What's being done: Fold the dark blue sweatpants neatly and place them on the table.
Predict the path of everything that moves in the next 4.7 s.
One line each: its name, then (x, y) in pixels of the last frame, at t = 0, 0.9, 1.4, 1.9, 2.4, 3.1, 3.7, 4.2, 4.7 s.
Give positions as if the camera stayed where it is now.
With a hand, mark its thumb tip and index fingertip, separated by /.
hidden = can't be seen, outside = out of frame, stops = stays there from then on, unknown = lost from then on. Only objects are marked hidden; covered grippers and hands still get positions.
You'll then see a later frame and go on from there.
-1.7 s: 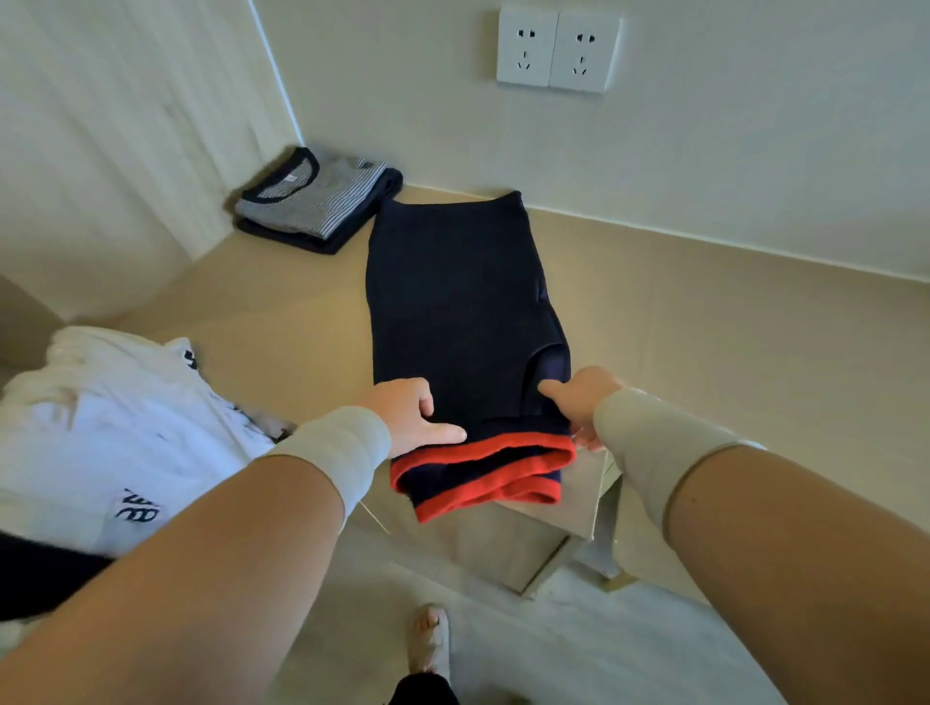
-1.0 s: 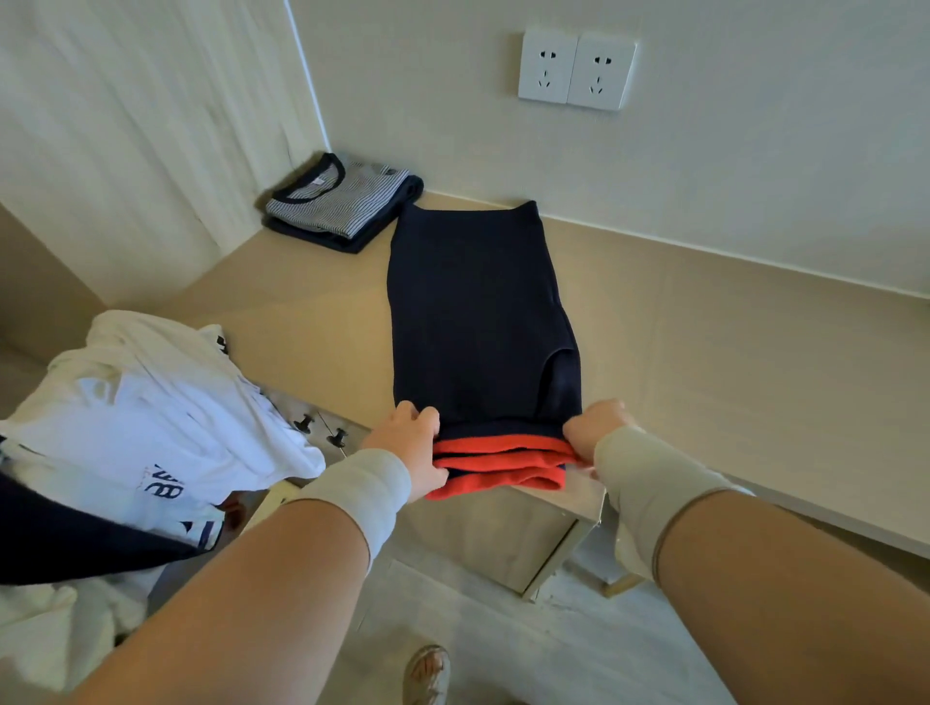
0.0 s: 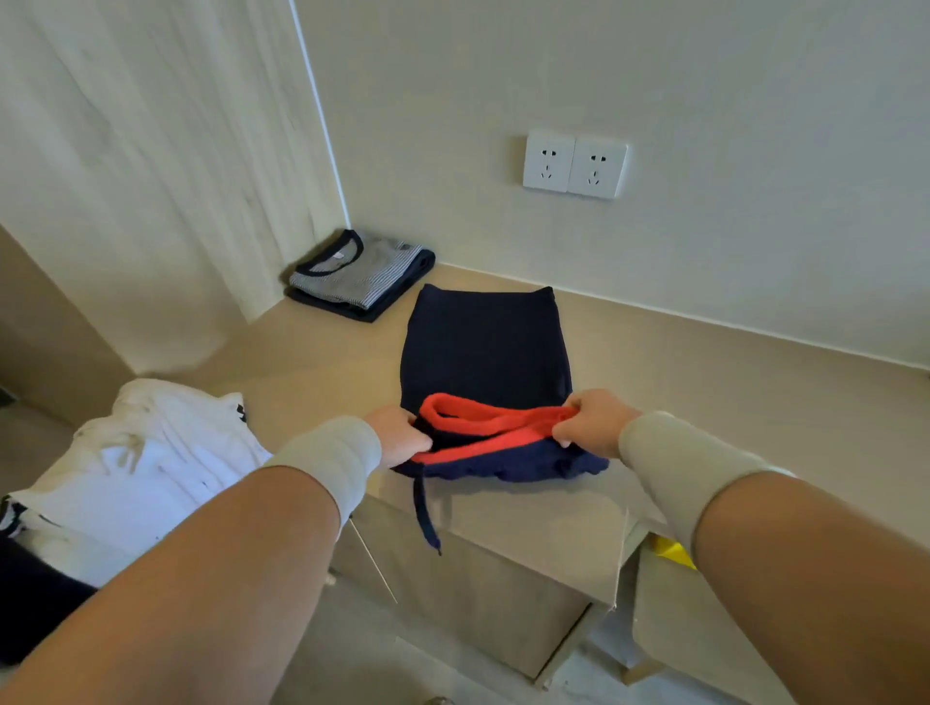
dark blue sweatpants: (487, 381) (479, 372) (482, 358) (486, 373) (488, 376) (493, 355) (491, 360) stops
left hand: (419, 444)/(415, 446) (437, 341)/(425, 381) (409, 387)/(401, 392) (477, 383)/(482, 353) (478, 394)/(475, 362) (423, 384)/(424, 379) (441, 316)/(426, 338) (436, 333)/(425, 337) (488, 356)/(484, 332)
right hand: (561, 437)/(563, 434) (528, 349)/(548, 362) (555, 360)/(558, 371) (495, 386)/(509, 355) (502, 403)/(513, 371) (575, 386)/(572, 377) (549, 316)/(572, 328) (557, 328)/(573, 355) (507, 350)/(529, 331)

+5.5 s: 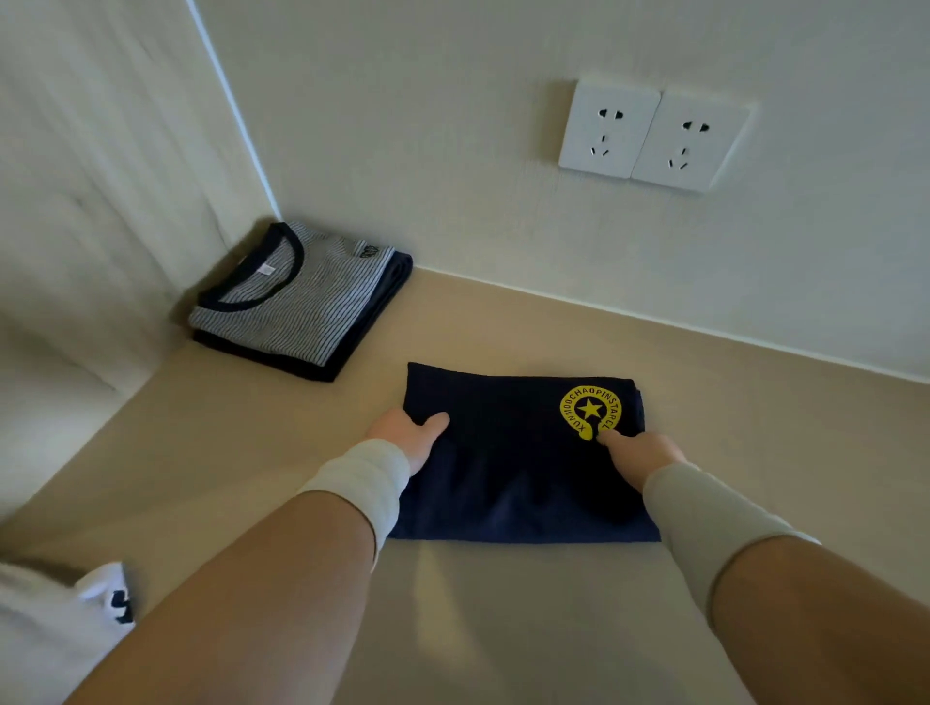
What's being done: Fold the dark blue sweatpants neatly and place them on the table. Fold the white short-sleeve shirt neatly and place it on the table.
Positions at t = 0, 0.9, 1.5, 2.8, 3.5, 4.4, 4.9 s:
dark blue sweatpants: (520, 459) (117, 429) (144, 446) (78, 479) stops
white short-sleeve shirt: (46, 625) (46, 625) (46, 625) (46, 625) (130, 624) outside outside
left hand: (441, 413)/(417, 431) (32, 468)/(23, 480) (200, 473)/(157, 417) (34, 527)/(23, 484) outside unknown
right hand: (607, 431)/(625, 460) (255, 324)/(257, 305) (191, 403)/(205, 352) (91, 472)/(112, 456) outside outside unknown

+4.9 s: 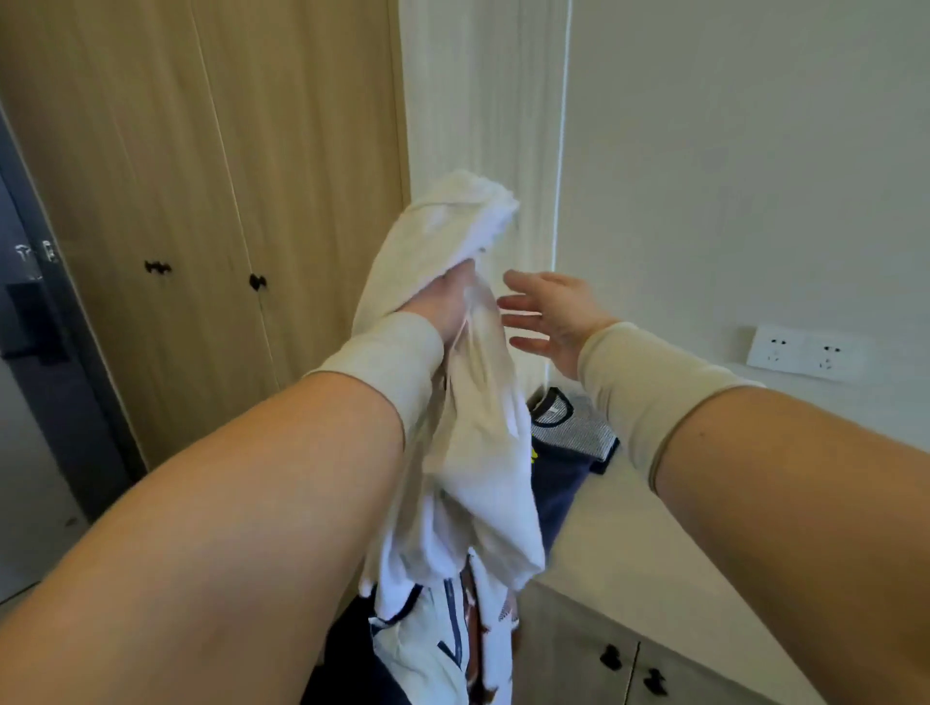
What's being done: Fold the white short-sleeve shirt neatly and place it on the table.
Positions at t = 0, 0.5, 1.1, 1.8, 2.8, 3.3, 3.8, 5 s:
white short-sleeve shirt: (465, 414) (805, 471) outside outside outside outside outside outside
left hand: (472, 251)/(457, 250) (811, 202)/(779, 259) outside outside outside outside outside outside
right hand: (501, 280)/(503, 291) (817, 332)/(825, 348) outside outside outside outside outside outside

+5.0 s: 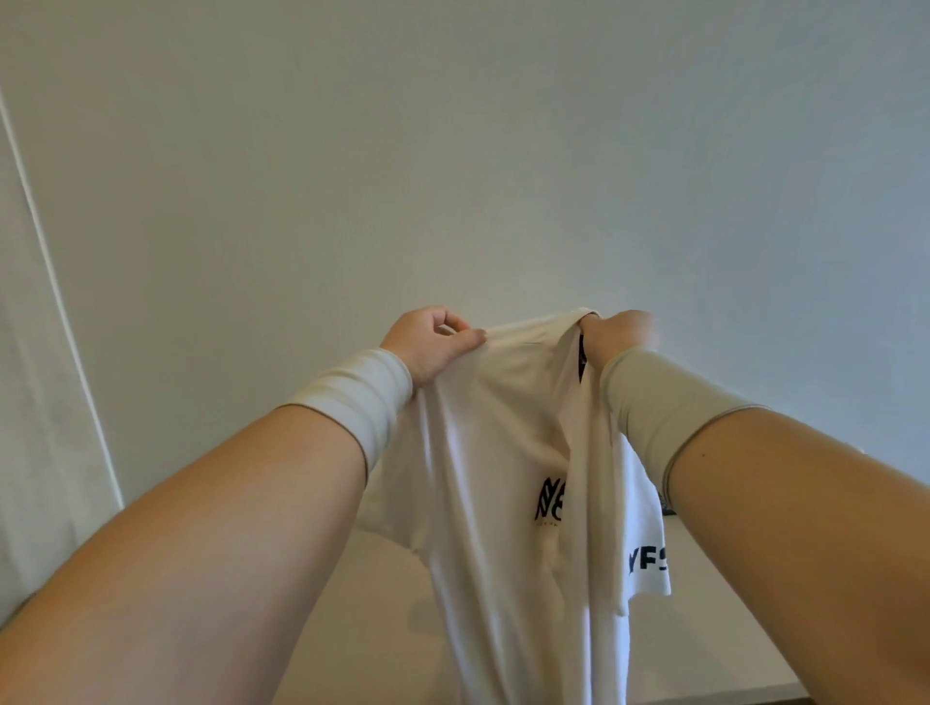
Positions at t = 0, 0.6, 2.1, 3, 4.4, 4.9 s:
white short-sleeve shirt: (516, 509) (480, 527) (466, 525) (531, 511) (478, 539) (447, 511)
left hand: (486, 335)/(469, 340) (479, 317)/(467, 329) (450, 374)/(440, 371) (528, 370)/(520, 366) (308, 348)/(314, 364) (303, 349)/(300, 368)
right hand: (596, 325)/(606, 342) (505, 365)/(490, 417) (499, 373)/(485, 361) (521, 319)/(513, 320) (577, 389)/(579, 395) (531, 322)/(528, 329)

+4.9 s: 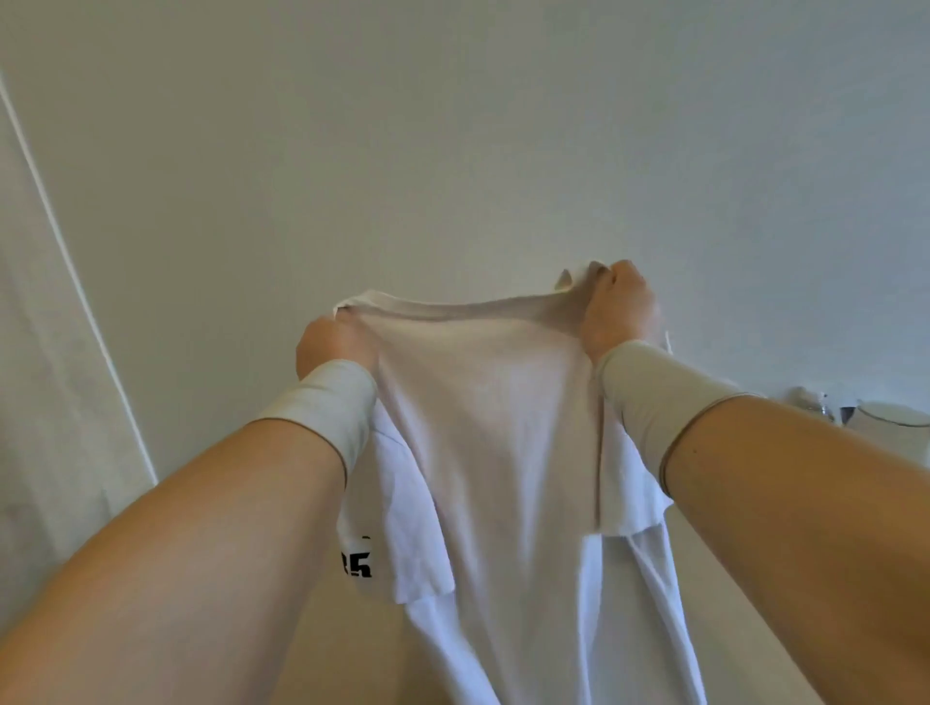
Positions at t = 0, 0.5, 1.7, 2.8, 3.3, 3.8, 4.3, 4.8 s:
white short-sleeve shirt: (509, 509) (554, 465) (397, 619) (358, 660) (348, 661) (382, 643) (429, 629) (430, 624)
left hand: (334, 315)/(330, 338) (425, 275)/(414, 297) (135, 682)/(98, 685) (271, 587)/(242, 573) (266, 585)/(232, 576) (291, 578)/(262, 558) (447, 546)/(451, 535) (443, 559)/(443, 538)
right hand: (613, 281)/(605, 290) (594, 279)/(586, 280) (335, 457)/(327, 449) (351, 534)/(361, 528) (309, 560)/(313, 546) (415, 546)/(422, 529) (547, 516)/(548, 493) (545, 498)/(546, 501)

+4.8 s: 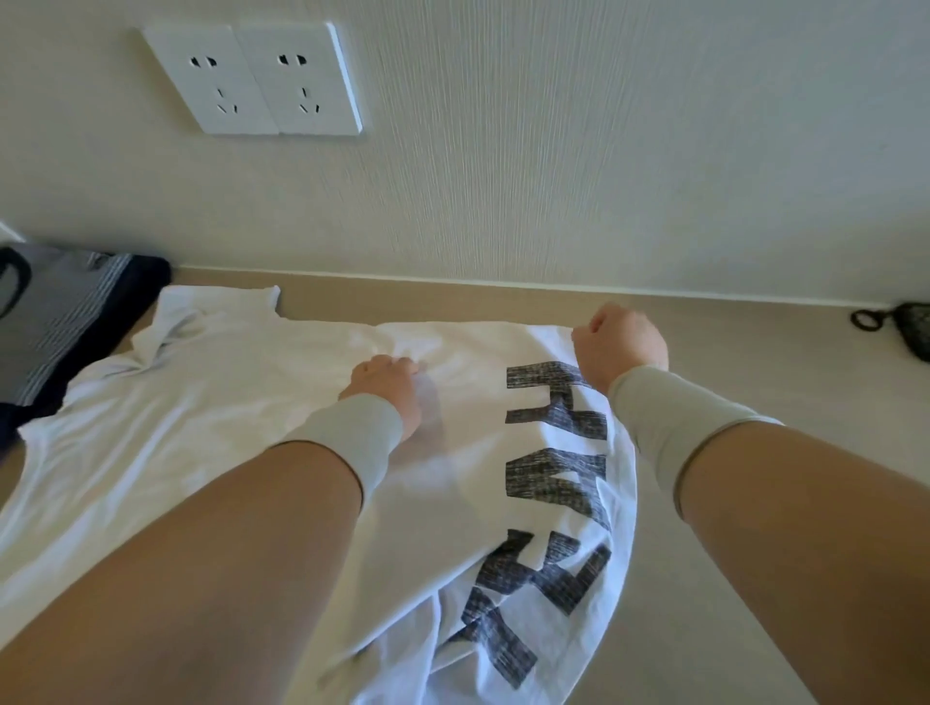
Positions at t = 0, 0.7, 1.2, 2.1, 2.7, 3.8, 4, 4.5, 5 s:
white short-sleeve shirt: (363, 501) (333, 506) (306, 504) (288, 498) (304, 535) (418, 516) (413, 495) (373, 460) (394, 495)
left hand: (402, 401)/(412, 361) (482, 374)/(453, 412) (446, 429)/(441, 426) (444, 415)/(452, 413) (362, 287)/(383, 274) (544, 299)/(548, 294) (509, 368)/(506, 375) (493, 435)/(485, 435) (482, 434)/(472, 432)
right hand: (593, 330)/(594, 332) (518, 458)/(496, 455) (524, 480)/(508, 435) (529, 458)/(524, 483) (497, 427)/(529, 463) (709, 460)/(717, 483) (649, 430)/(651, 457) (623, 395)/(619, 403) (646, 375)/(636, 378)

